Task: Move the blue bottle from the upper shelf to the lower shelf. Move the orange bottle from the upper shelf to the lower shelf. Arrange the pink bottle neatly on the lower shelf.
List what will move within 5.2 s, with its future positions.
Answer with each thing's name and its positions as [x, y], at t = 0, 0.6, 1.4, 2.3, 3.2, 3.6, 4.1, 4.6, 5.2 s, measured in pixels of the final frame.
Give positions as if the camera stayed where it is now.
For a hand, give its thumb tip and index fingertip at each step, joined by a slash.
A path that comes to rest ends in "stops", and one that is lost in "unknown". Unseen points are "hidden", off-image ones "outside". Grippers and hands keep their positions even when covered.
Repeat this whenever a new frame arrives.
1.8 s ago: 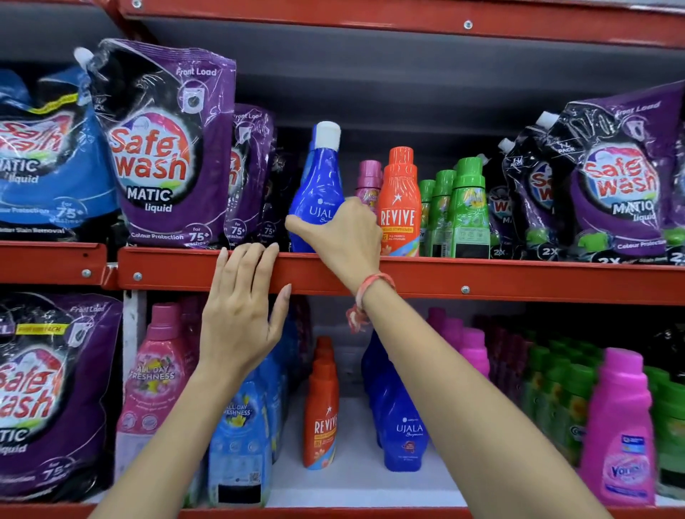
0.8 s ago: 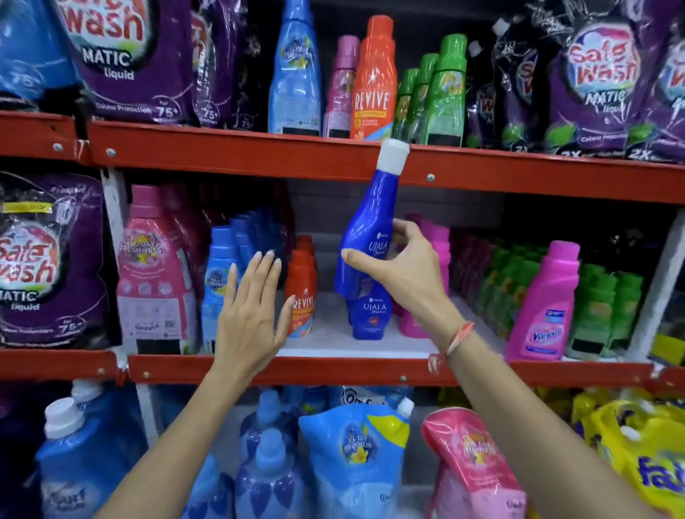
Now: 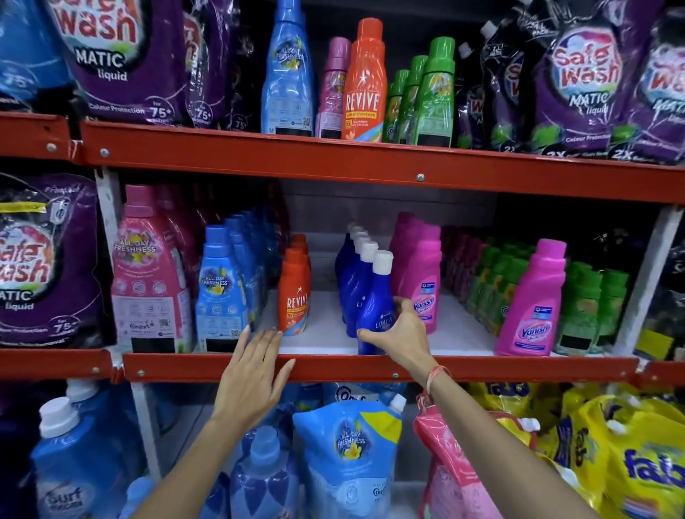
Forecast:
orange Revive bottle: [365, 83] [365, 83] [379, 73] [330, 268] [304, 308] stops
pink Vanish bottle: [534, 302] [534, 302] [534, 302] [534, 302] [534, 302] [534, 302] [538, 299] [492, 294] [439, 296]
left hand: [290, 363]/[274, 341] [298, 365]/[270, 355] [296, 355]/[263, 360] [298, 357]/[267, 366] [297, 356]/[263, 369] [300, 358]/[262, 369] [300, 360]/[263, 365] stops
right hand: [359, 334]/[388, 303] [389, 223]/[393, 214] [357, 98]/[372, 101] [315, 290]/[339, 272] [290, 330]/[315, 313] [410, 327]/[415, 320] [503, 322]/[564, 319] [464, 307]/[510, 303] [417, 318]/[442, 300]

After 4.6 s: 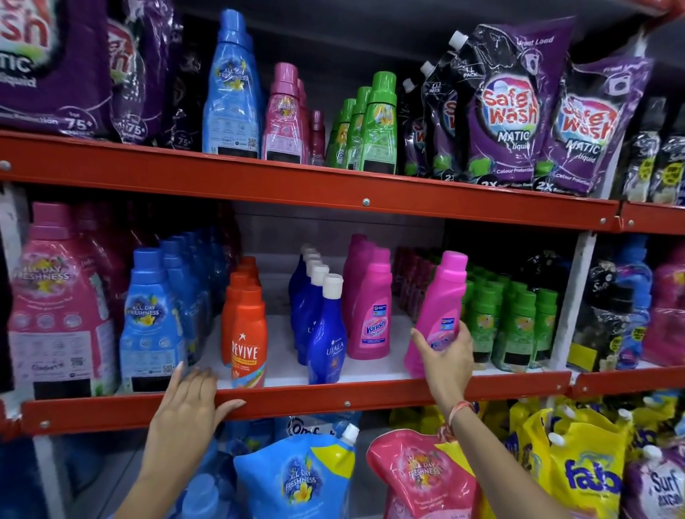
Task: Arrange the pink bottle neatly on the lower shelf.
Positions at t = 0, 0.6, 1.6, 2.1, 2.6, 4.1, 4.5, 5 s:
orange Revive bottle: [249, 339] [249, 339] [247, 338] [235, 339] stops
pink Vanish bottle: [439, 316] [387, 320] stops
left hand: [237, 399]/[196, 400] [239, 400]/[198, 401] [197, 319]/[236, 323] [176, 331]/[221, 329] [253, 331]/[278, 329] [292, 324]/[313, 322] [369, 324]/[371, 347] [364, 313]/[365, 331]
right hand: [414, 329]/[456, 323] [368, 342]/[393, 323] [275, 309]/[237, 333] [269, 310]/[231, 333] [357, 317]/[349, 311] [429, 306]/[405, 314] [423, 303]/[391, 325] [425, 317]/[391, 345]

